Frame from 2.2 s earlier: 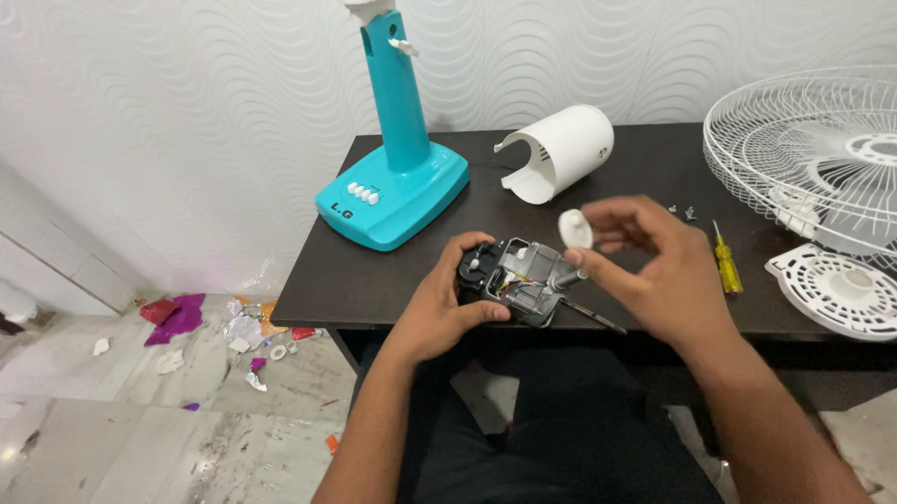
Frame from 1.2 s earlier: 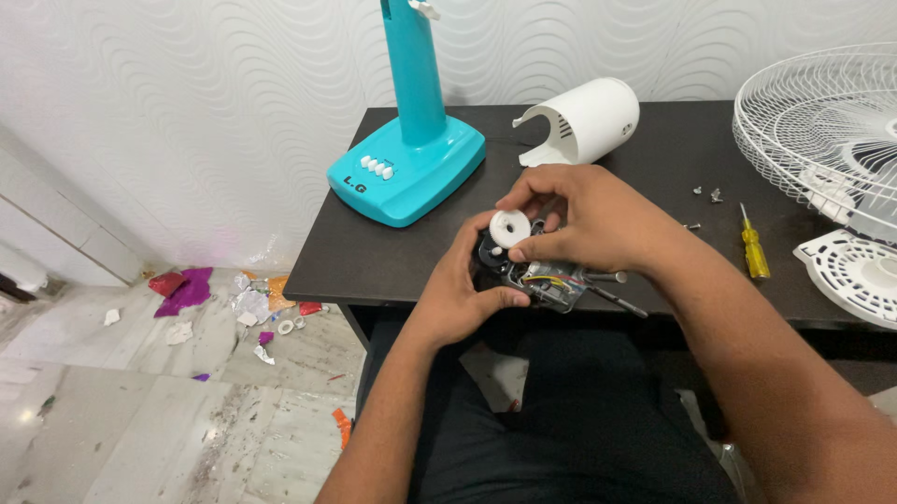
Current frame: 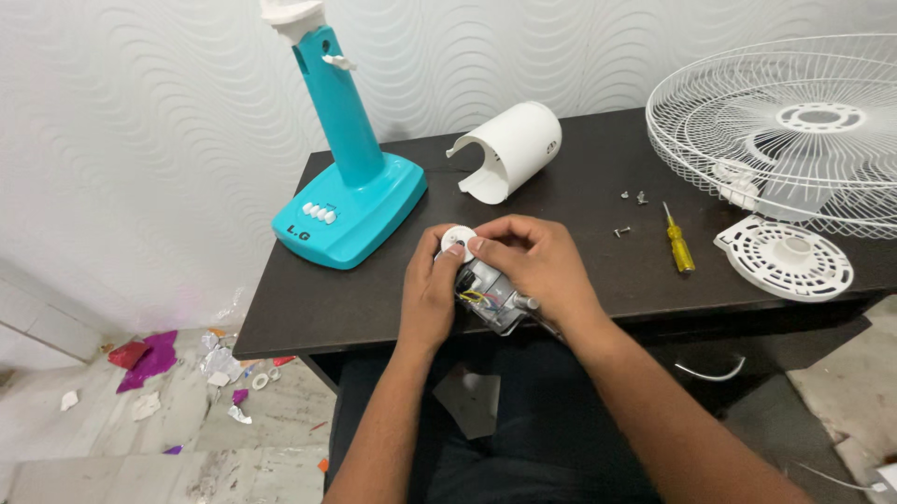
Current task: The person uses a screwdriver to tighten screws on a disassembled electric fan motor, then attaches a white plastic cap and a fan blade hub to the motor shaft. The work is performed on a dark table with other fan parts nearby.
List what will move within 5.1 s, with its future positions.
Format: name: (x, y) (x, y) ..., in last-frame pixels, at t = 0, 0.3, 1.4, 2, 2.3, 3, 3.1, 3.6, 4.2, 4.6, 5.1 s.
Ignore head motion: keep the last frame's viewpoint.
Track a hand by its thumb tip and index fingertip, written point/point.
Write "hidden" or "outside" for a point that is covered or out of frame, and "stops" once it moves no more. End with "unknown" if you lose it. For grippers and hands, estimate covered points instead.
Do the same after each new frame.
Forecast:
small metal screw: (625, 195) (625, 195) (606, 201) hidden hidden hidden hidden hidden hidden hidden hidden
left hand: (454, 249)/(464, 240) (457, 245)/(476, 239) (432, 251)/(467, 250) (436, 248)/(467, 247) stops
right hand: (470, 240)/(467, 237) (513, 238)/(507, 233) (618, 197)/(611, 193) (590, 207)/(592, 204) (524, 206)/(532, 199) (467, 249)/(461, 236) (462, 252)/(450, 238) (459, 255)/(441, 232) (458, 255)/(447, 246) (459, 253)/(448, 239) (460, 253)/(457, 242)

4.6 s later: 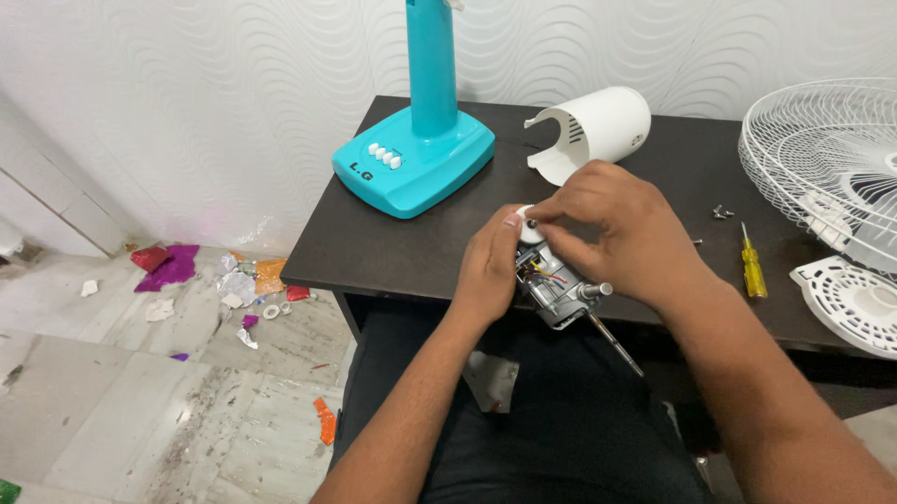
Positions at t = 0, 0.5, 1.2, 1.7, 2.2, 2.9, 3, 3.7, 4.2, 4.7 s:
left hand: (509, 216)/(538, 216) (510, 218)/(539, 218) (521, 228)/(539, 221) (519, 222)/(539, 223) (524, 223)/(541, 222) (516, 221)/(542, 225) (527, 229)/(541, 224) (527, 230)/(541, 224) (531, 231)/(542, 226) (521, 228)/(541, 225)
right hand: (540, 233)/(533, 216) (536, 233)/(535, 221) (544, 231)/(538, 221) (550, 231)/(543, 222) (543, 231)/(535, 218) (549, 231)/(543, 220) (548, 233)/(539, 221) (557, 234)/(542, 223) stops

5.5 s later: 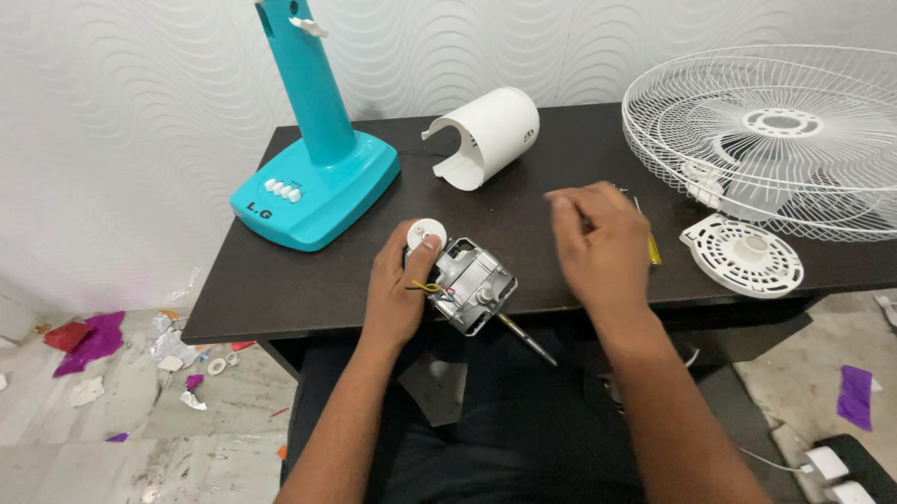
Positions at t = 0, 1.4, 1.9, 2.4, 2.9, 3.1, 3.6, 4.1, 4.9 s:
grey metal fan motor: (465, 283) (470, 292) (469, 292) (480, 297) (476, 310) (487, 293) (482, 276) (482, 276) (469, 274)
small white plastic disc: (426, 235) (432, 247) (432, 246) (444, 242) (455, 247) (455, 241) (441, 237) (440, 239) (425, 259)
yellow screwdriver: (652, 244) (476, 240) (469, 234) (475, 241) (493, 254) (531, 214) (482, 224) (485, 230) (485, 275)
small metal screw: (425, 234) (433, 247) (430, 246) (445, 242) (456, 248) (455, 241) (442, 237) (442, 239) (427, 259)
left hand: (429, 238)/(436, 236) (449, 257)/(440, 231) (451, 262)/(440, 229) (463, 259)/(452, 230) (481, 266)/(473, 241) (483, 257)/(468, 245) (468, 242)/(449, 233) (466, 240)/(449, 232) (453, 249)/(430, 242)
right hand: (562, 200)/(553, 193) (470, 248)/(475, 217) (470, 247)/(465, 215) (480, 253)/(496, 200) (517, 248)/(531, 217) (550, 206)/(569, 164) (493, 235)/(499, 195) (495, 239)/(503, 201) (491, 302)/(499, 271)

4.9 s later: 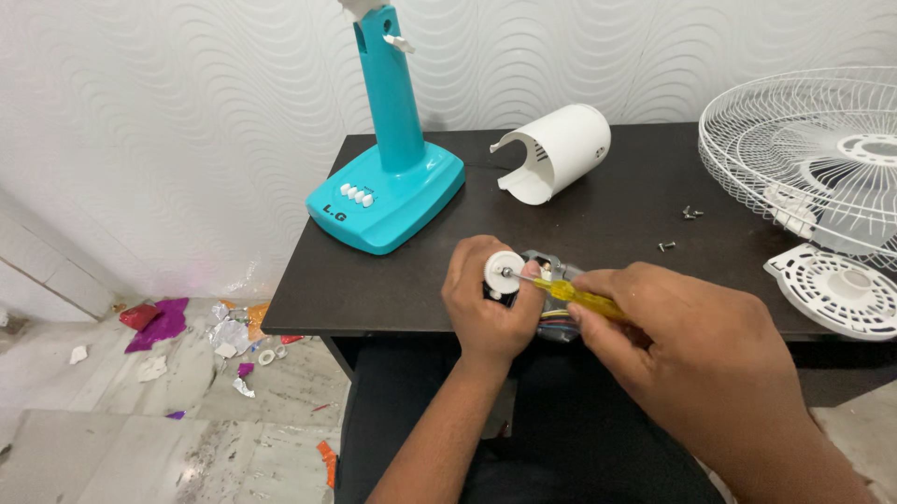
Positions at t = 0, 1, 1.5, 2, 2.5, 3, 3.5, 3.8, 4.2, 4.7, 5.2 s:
grey metal fan motor: (548, 290) (538, 266) (540, 272) (540, 270) (538, 268) (536, 267) (535, 265) (533, 264) (532, 266) (531, 253) (537, 258)
small white plastic disc: (505, 272) (505, 295) (506, 307) (506, 307) (509, 305) (507, 305) (507, 304) (504, 304) (503, 304) (513, 299) (515, 304)
yellow screwdriver: (572, 293) (571, 326) (570, 342) (562, 342) (578, 347) (579, 347) (573, 339) (545, 334) (548, 339) (552, 321) (548, 326)
small metal screw: (506, 272) (506, 296) (507, 307) (507, 308) (510, 307) (510, 306) (509, 306) (505, 307) (504, 306) (517, 301) (519, 306)
left hand: (533, 263)/(510, 255) (564, 297)/(504, 254) (549, 313)/(510, 233) (525, 313)/(517, 238) (523, 310)/(513, 239) (524, 308)/(511, 238) (522, 304)/(509, 236) (520, 301)/(506, 236) (519, 303)/(504, 233) (525, 309)/(524, 237) (528, 309)/(539, 245)
right hand: (578, 320)/(587, 289) (573, 325)/(574, 303) (579, 348)/(585, 340) (568, 346)/(581, 344) (569, 359)/(585, 343) (572, 355)/(585, 339) (562, 350)/(571, 320) (553, 356)/(551, 324) (556, 343)/(541, 335) (563, 351)/(568, 326) (560, 333)/(542, 341)

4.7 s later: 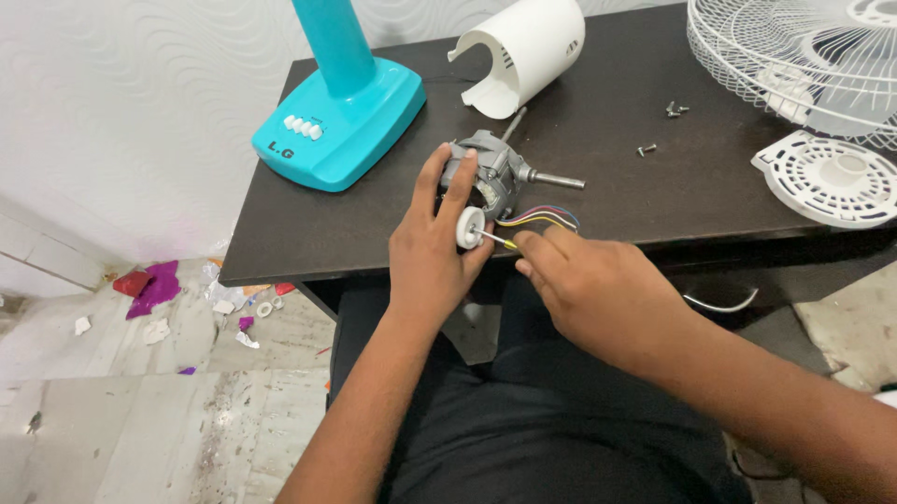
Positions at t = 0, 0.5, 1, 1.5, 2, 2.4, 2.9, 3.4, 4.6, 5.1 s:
grey metal fan motor: (484, 174) (490, 178) (481, 172) (465, 166) (463, 164) (465, 166) (461, 163) (460, 163) (462, 150) (457, 148)
small white plastic disc: (469, 227) (471, 231) (464, 220) (447, 209) (450, 205) (452, 206) (448, 205) (447, 203) (456, 197) (453, 194)
yellow screwdriver: (510, 245) (506, 251) (712, 166) (697, 148) (688, 146) stops
small metal screw: (474, 228) (475, 232) (467, 222) (450, 210) (453, 207) (455, 207) (452, 206) (450, 204) hidden hidden
small metal screw: (641, 151) (641, 151) (641, 151) (641, 151) (641, 151) (643, 164) hidden hidden (463, 211) (459, 208)
left hand: (486, 235)/(472, 155) (488, 236)/(488, 162) (481, 225)/(476, 154) (472, 227)/(459, 142) (470, 224)/(404, 118) (469, 225)/(392, 117) (465, 220)/(426, 137) (465, 219)/(425, 137) (443, 197)/(442, 145) (445, 195)/(440, 144)
right hand: (522, 275)/(527, 248) (517, 256)/(502, 267) (702, 178)/(722, 166) (695, 156)/(710, 139) (694, 146)/(688, 130) (647, 169)/(644, 156) (659, 186)/(665, 179) (670, 192)/(680, 174) (470, 215)/(467, 205) (465, 214)/(465, 204)

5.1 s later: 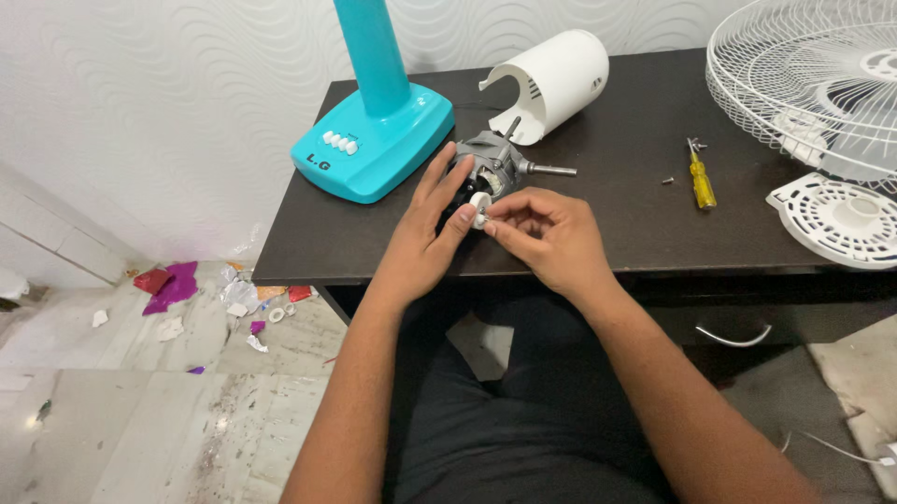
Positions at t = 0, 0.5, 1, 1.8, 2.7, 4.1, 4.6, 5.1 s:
yellow screwdriver: (699, 179) (699, 179) (699, 179) (699, 179) (699, 179) (697, 177) (617, 228) (564, 254)
left hand: (472, 208)/(470, 160) (471, 209)/(469, 162) (471, 208)/(467, 162) (472, 208)/(468, 159) (473, 210)/(469, 163) (484, 210)/(489, 176) (480, 218)/(489, 191) (481, 220)/(491, 196)
right hand: (489, 227)/(489, 218) (487, 226)/(489, 216) (479, 218)/(490, 215) (488, 211)/(494, 219) (490, 219)/(501, 223) (688, 192)/(713, 184) (621, 233)/(623, 215) (569, 265)/(570, 246)

